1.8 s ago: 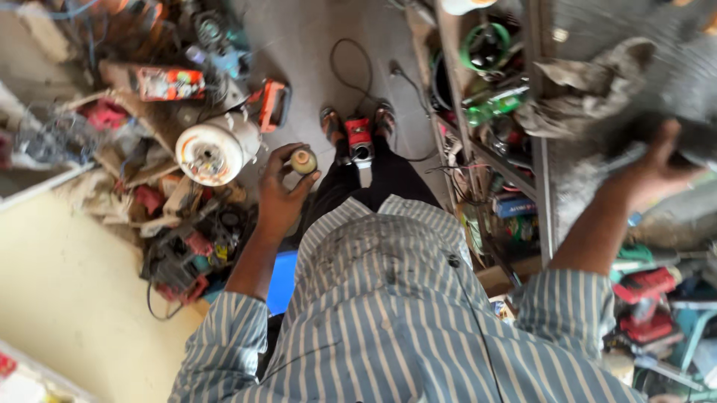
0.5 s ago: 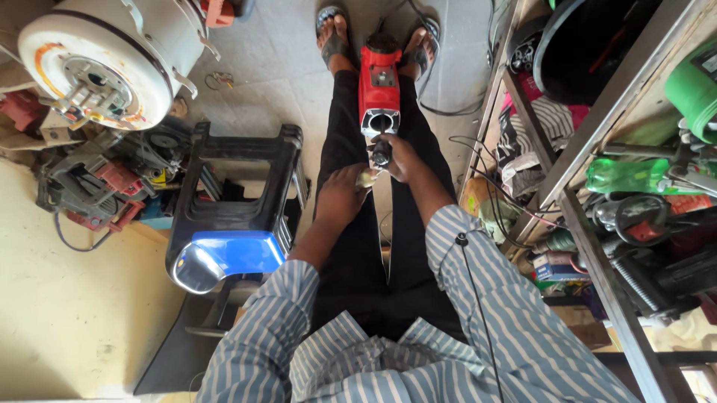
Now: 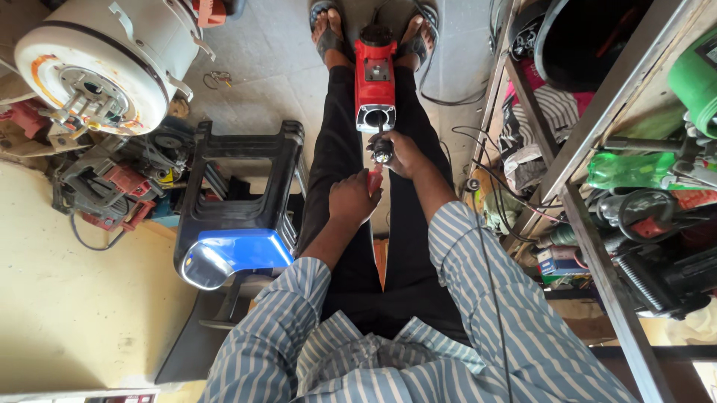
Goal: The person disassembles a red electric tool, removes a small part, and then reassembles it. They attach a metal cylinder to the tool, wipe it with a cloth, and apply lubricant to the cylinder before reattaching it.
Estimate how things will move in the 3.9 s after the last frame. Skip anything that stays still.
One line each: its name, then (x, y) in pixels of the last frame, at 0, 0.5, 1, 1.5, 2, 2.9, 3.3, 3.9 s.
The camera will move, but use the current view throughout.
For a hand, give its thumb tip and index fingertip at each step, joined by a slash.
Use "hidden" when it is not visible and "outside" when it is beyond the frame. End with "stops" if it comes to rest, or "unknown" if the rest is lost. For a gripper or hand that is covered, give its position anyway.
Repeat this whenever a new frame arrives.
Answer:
oil squeeze bottle with red nozzle: (372, 182) (372, 179) (367, 178) (377, 179) (368, 182) (374, 180) (372, 182) (325, 149)
small piston with connecting rod: (382, 149) (378, 150) (380, 149) (379, 149) (378, 150) (379, 150) (378, 150) (366, 150)
left hand: (389, 183)/(373, 160) (389, 175)/(371, 159) (384, 172)/(369, 164) (396, 175)/(379, 161) (385, 177)/(368, 171) (391, 176)/(374, 164) (387, 176)/(370, 160) (347, 139)/(326, 107)
right hand: (379, 126)/(363, 134) (374, 129)/(359, 135) (376, 127)/(361, 135) (373, 126)/(358, 134) (374, 127)/(358, 135) (375, 127)/(360, 133) (373, 127)/(358, 133) (361, 123)/(347, 132)

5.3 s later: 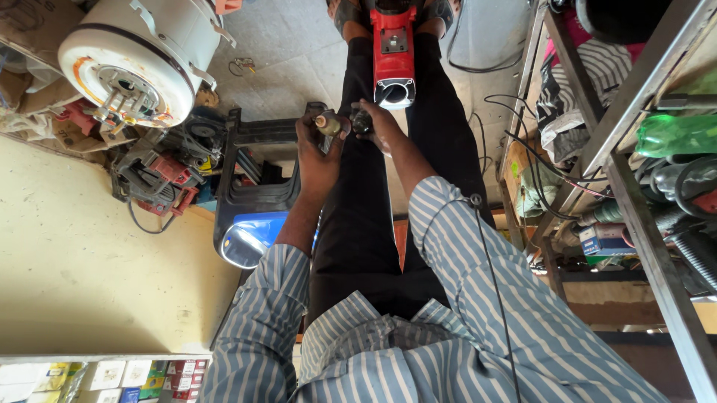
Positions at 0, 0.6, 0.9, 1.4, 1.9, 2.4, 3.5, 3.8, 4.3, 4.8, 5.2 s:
oil squeeze bottle with red nozzle: (329, 124) (350, 145) (388, 163) (390, 166) (385, 154) (570, 337) hidden hidden hidden hidden hidden
dark metal cylinder sleeve: hidden hidden hidden hidden hidden hidden outside outside (353, 195) (355, 140) (353, 134)
small piston with connecting rod: (361, 122) (390, 127) (398, 129) (399, 128) (399, 130) (425, 138) hidden hidden (416, 121) (392, 117) (387, 118)
left hand: (352, 115)/(321, 90) (372, 140)/(354, 109) (404, 164)/(392, 137) (411, 163)/(391, 150) (400, 153)/(385, 129) (547, 247)/(663, 303) outside unknown
right hand: (350, 82)/(335, 88) (381, 97)/(371, 105) (389, 99)/(375, 108) (390, 100)/(377, 109) (389, 98)/(376, 107) (424, 54)/(399, 77) (545, 146)/(505, 153) (504, 75)/(472, 85) (405, 73)/(392, 84) (382, 88)/(370, 93) (377, 87)/(365, 93)

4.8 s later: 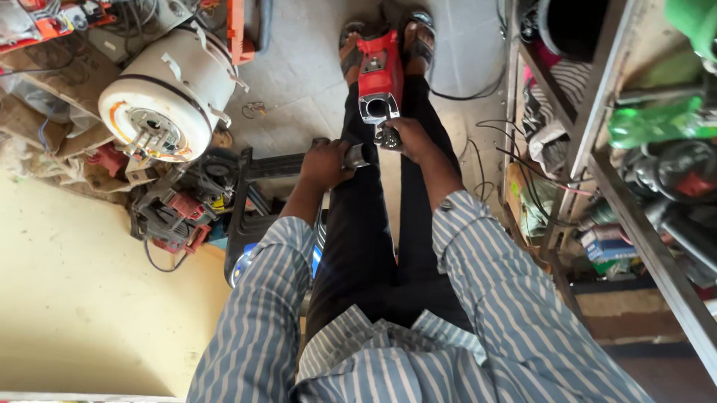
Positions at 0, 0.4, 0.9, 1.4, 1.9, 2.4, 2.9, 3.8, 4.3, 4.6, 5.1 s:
dark metal cylinder sleeve: (354, 156) (352, 153) (372, 155) (403, 158) (385, 140) (390, 135) (392, 127) (399, 131) (395, 130) (391, 125) (385, 121)
left hand: (365, 173)/(360, 136) (359, 169)/(354, 135) (378, 171)/(363, 144) (433, 144)/(415, 136) (409, 126)/(380, 106) (406, 122)/(395, 106) (407, 110)/(395, 98) (394, 90)/(395, 89) (392, 86)/(396, 85) (393, 83)/(397, 81) (392, 75)/(392, 73)
right hand: (376, 112)/(366, 117) (372, 110)/(362, 117) (380, 107)/(366, 112) (394, 109)/(382, 115) (380, 101)/(367, 110) (391, 98)/(381, 105) (397, 94)/(388, 102) (390, 101)/(408, 101) (383, 106)/(382, 115) (379, 101)/(378, 109) (373, 94)/(369, 104)

